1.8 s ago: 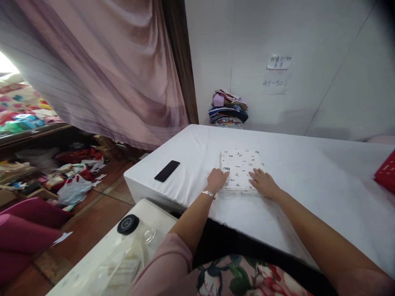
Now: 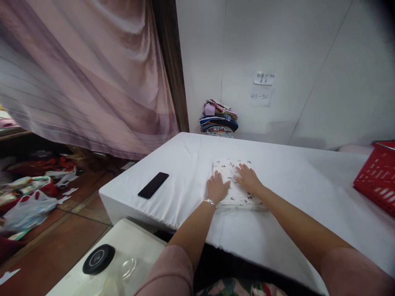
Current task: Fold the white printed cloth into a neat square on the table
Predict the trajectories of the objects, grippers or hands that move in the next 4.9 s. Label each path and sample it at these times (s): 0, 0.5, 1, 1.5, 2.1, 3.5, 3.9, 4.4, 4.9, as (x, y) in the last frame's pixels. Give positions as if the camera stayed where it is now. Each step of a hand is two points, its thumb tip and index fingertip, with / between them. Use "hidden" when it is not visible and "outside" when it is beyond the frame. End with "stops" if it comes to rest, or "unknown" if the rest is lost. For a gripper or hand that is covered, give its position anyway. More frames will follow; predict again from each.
white printed cloth: (237, 183) (238, 183) (251, 189) (265, 195) (265, 193) (260, 195) (261, 195) (266, 189) (266, 186)
left hand: (229, 181)/(221, 174) (228, 182)/(221, 174) (241, 193)/(231, 182) (246, 184)/(244, 184) (236, 178)/(233, 171) (247, 183)/(239, 175) (238, 173)/(234, 172) (233, 182)/(229, 177) (245, 187)/(245, 179)
right hand: (236, 179)/(236, 170) (248, 175)/(250, 168) (264, 182)/(268, 173) (251, 205)/(249, 192) (239, 225)/(236, 206) (286, 208)/(283, 195) (287, 198)/(291, 191) (288, 180)/(289, 170) (254, 207)/(253, 191)

